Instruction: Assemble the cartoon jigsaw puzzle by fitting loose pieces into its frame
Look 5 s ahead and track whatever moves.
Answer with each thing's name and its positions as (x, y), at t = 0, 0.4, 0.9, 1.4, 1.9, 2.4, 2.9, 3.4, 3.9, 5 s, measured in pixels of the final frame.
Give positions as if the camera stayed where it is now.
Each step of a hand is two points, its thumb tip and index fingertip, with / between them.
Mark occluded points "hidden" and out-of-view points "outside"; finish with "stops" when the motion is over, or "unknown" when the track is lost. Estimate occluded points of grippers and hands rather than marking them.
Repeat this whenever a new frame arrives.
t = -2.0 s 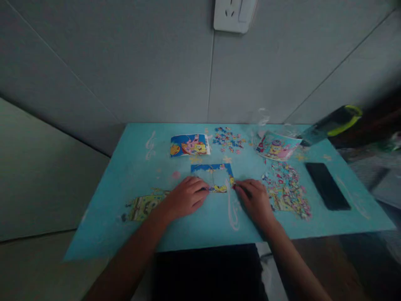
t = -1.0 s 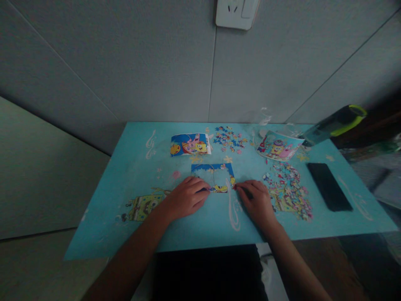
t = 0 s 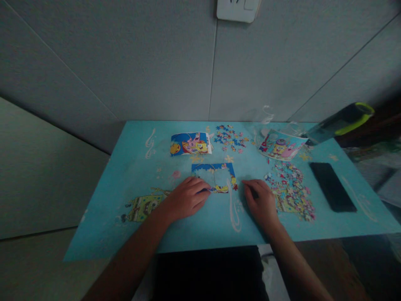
left hand: (207, 198)/(212, 195) (207, 198)/(212, 195) (207, 198)/(212, 195) (223, 198)/(231, 187) (234, 192)/(238, 179) (234, 193)/(238, 179) (235, 198)/(237, 181) (232, 194)/(236, 181) (228, 201)/(230, 204) (224, 217)/(219, 222)
right hand: (247, 187)/(242, 183) (238, 191)/(238, 185) (238, 191)/(238, 187) (238, 190)/(237, 187) (236, 190)/(237, 188) (238, 193)/(238, 190) (240, 193)/(239, 192) (238, 195)/(234, 194) (238, 196)/(234, 196) (241, 194)/(236, 190)

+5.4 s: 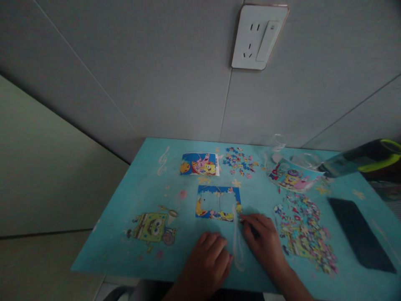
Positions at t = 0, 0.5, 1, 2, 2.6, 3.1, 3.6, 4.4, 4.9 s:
left hand: (229, 254)/(225, 260) (230, 236)/(233, 223) (231, 240)/(235, 227) (218, 236)/(219, 216) (202, 212)/(201, 195) (198, 201)/(201, 186) (198, 200)/(200, 186) (195, 201)/(200, 186) (194, 201)/(201, 186)
right hand: (247, 224)/(240, 216) (243, 223)/(239, 217) (241, 224)/(239, 217) (245, 217)/(241, 209) (248, 205)/(242, 195) (244, 200)/(239, 192) (244, 201)/(239, 192) (248, 205)/(242, 197) (248, 207)/(242, 200)

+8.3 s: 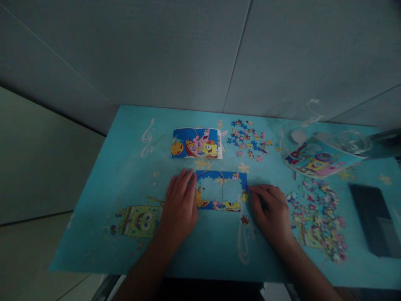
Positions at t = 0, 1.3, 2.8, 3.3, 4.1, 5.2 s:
left hand: (191, 196)/(200, 175) (192, 194)/(199, 175) (197, 193)/(199, 178) (197, 192)/(198, 178) (196, 193)/(198, 179) (208, 206)/(213, 192)
right hand: (254, 195)/(248, 188) (253, 194)/(248, 188) (253, 195)/(247, 188) (253, 195)/(247, 189) (252, 194)/(247, 189) (257, 205)/(250, 198)

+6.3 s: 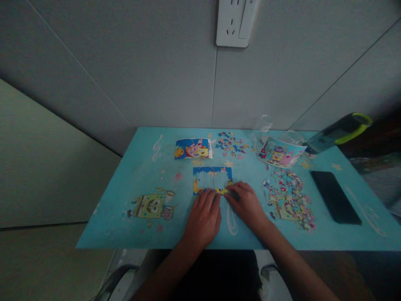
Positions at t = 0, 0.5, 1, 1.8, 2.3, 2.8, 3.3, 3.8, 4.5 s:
right hand: (227, 195)/(226, 190) (228, 193)/(226, 190) (235, 192)/(232, 189) (235, 198)/(231, 193) (236, 196)/(233, 189) (235, 196)/(234, 191) (234, 197)/(231, 191) (241, 195)/(236, 189) (241, 194)/(237, 190)

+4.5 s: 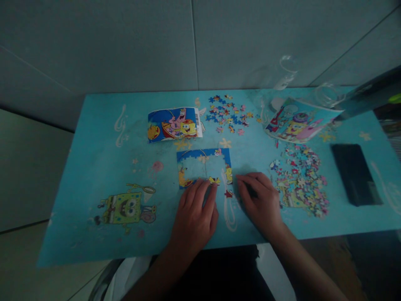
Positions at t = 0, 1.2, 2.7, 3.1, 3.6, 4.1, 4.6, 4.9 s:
small red jigsaw piece: (228, 194) (228, 194) (225, 198) (226, 198) (225, 197) (229, 188) (230, 183) (222, 183)
right hand: (242, 183)/(236, 178) (241, 183)/(235, 179) (229, 200)/(224, 193) (230, 201)/(230, 191) (230, 200)/(229, 197) (234, 185)/(228, 186) (234, 181)/(230, 177) (223, 186)/(223, 179)

